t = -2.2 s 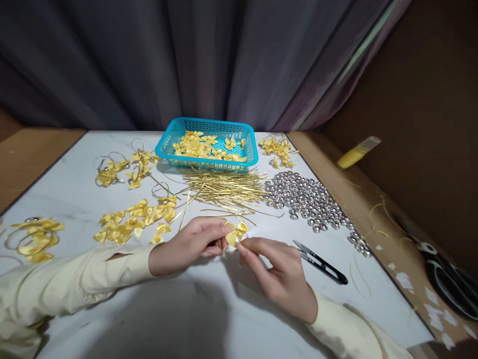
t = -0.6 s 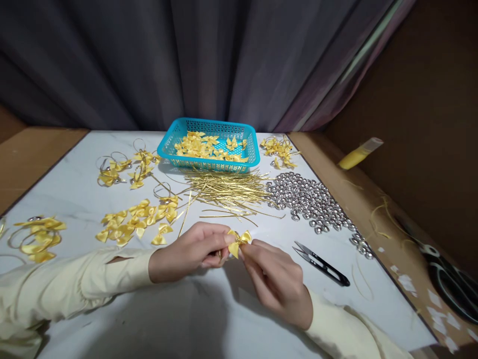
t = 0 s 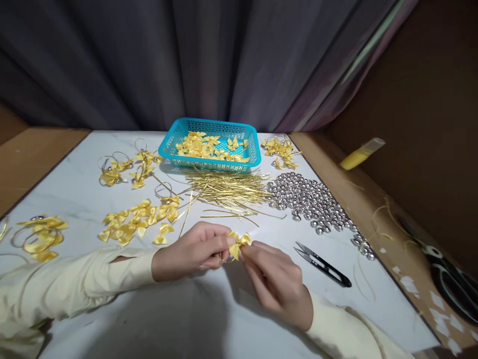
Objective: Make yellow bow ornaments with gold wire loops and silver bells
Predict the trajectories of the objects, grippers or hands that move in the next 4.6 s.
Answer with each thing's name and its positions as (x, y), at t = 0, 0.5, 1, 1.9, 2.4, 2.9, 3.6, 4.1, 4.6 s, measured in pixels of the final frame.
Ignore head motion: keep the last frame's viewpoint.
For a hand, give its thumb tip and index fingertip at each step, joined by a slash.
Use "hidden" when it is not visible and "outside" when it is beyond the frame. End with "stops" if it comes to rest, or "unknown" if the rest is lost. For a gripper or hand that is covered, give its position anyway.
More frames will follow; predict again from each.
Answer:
yellow bow with gold wire loop and silver bell: (238, 244) (238, 247) (237, 238) (237, 235) (236, 234) (237, 236) (237, 234) (237, 233) (240, 227)
left hand: (240, 239)/(222, 258) (242, 241)/(223, 261) (240, 230)/(222, 251) (235, 236)/(217, 248) (235, 237)/(216, 246) (232, 237)/(217, 249) (233, 232)/(223, 251) (233, 242)/(226, 249) (237, 234)/(224, 246)
right hand: (251, 262)/(238, 266) (248, 263)/(235, 267) (245, 253)/(238, 251) (245, 251)/(236, 253) (246, 251)/(237, 254) (246, 250)/(237, 255) (246, 247)/(236, 249) (247, 246)/(237, 248) (251, 240)/(240, 242)

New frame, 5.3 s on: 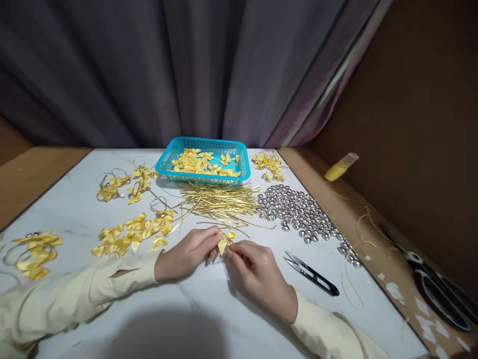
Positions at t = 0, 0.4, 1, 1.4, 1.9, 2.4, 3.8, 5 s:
yellow bow with gold wire loop and silver bell: (226, 240) (224, 240) (225, 246) (227, 250) (230, 272) (229, 268) (229, 271) (225, 258)
left hand: (222, 234)/(214, 255) (224, 237)/(214, 252) (224, 246)/(216, 257) (222, 251)/(218, 259) (225, 266)/(217, 275) (225, 264)/(215, 276) (230, 266)/(217, 276) (226, 253)/(217, 269)
right hand: (232, 252)/(227, 262) (230, 253)/(224, 260) (230, 251)/(229, 257) (243, 229)/(244, 223) (221, 250)/(241, 267) (227, 240)/(241, 261) (255, 219)/(264, 241) (234, 260)/(234, 267)

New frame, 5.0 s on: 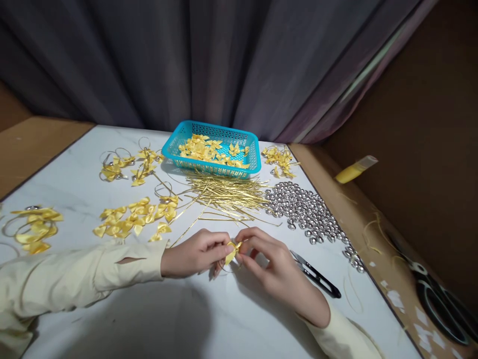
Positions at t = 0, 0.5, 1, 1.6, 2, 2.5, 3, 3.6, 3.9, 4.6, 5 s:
yellow bow with gold wire loop and silver bell: (232, 251) (236, 256) (237, 251) (234, 259) (235, 259) (235, 256) (236, 257) (237, 260) (238, 256) (238, 249) (232, 253)
left hand: (234, 247)/(223, 262) (229, 255)/(226, 262) (231, 258)/(218, 279) (222, 259)/(210, 278) (224, 254)/(210, 271) (234, 259)/(216, 270) (234, 253)/(218, 269) (235, 258)/(224, 268) (235, 255)/(222, 265) (235, 246)/(221, 262) (233, 250)/(216, 265)
right hand: (242, 254)/(242, 262) (244, 253)/(246, 264) (250, 254)/(248, 265) (251, 265)/(247, 279) (251, 265)/(247, 281) (251, 261)/(250, 278) (250, 262)/(248, 275) (250, 257)/(252, 272) (248, 255)/(254, 269) (250, 251)/(242, 234) (235, 258)/(237, 272)

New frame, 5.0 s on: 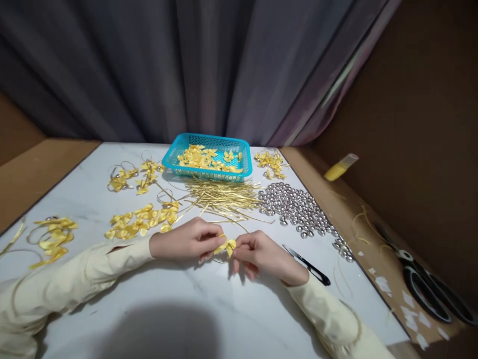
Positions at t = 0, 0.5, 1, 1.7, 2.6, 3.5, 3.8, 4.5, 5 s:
yellow bow with gold wire loop and silver bell: (226, 246) (226, 243) (224, 234) (225, 235) (224, 236) (225, 238) (226, 242) (227, 249) (227, 251)
left hand: (226, 243)/(213, 256) (226, 238)/(218, 254) (222, 232)/(215, 252) (223, 236)/(217, 258) (221, 237)/(207, 254) (222, 239)/(213, 258) (223, 245)/(215, 261) (223, 252)/(217, 262) (224, 255)/(219, 263)
right hand: (229, 250)/(232, 263) (239, 228)/(234, 221) (221, 239)/(227, 248) (219, 240)/(222, 245) (234, 235)/(237, 237) (228, 243)/(231, 249) (228, 243)/(228, 249) (230, 240)/(234, 245) (230, 241)/(234, 246)

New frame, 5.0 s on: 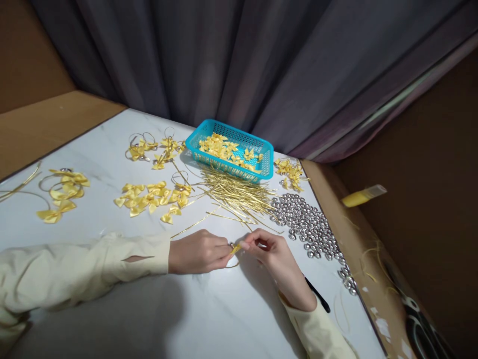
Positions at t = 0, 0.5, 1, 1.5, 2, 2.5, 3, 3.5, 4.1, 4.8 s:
left hand: (231, 253)/(222, 259) (230, 257)/(226, 260) (232, 246)/(223, 256) (232, 248)/(224, 253) (231, 252)/(222, 258) (231, 256)/(223, 260) (230, 257)/(225, 261) (231, 255)/(226, 259) (235, 242)/(221, 257) (234, 242)/(215, 257)
right hand: (242, 241)/(243, 247) (243, 246)/(245, 252) (240, 250)/(246, 257) (244, 249)/(246, 256) (248, 246)/(244, 250) (247, 244)/(249, 252) (247, 246)/(252, 254) (246, 252)/(251, 259) (240, 250)/(248, 259) (235, 253)/(242, 244)

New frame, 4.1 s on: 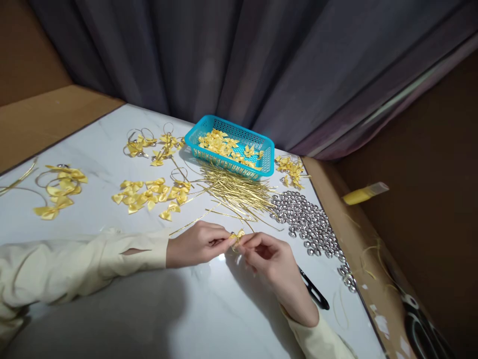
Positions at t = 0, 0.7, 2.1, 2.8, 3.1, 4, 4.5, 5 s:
right hand: (239, 247)/(248, 256) (234, 250)/(241, 241) (242, 248)/(233, 237) (244, 251)/(235, 242) (246, 250)/(240, 248) (241, 243)/(237, 243) (239, 243)/(234, 246) (240, 245)/(233, 246)

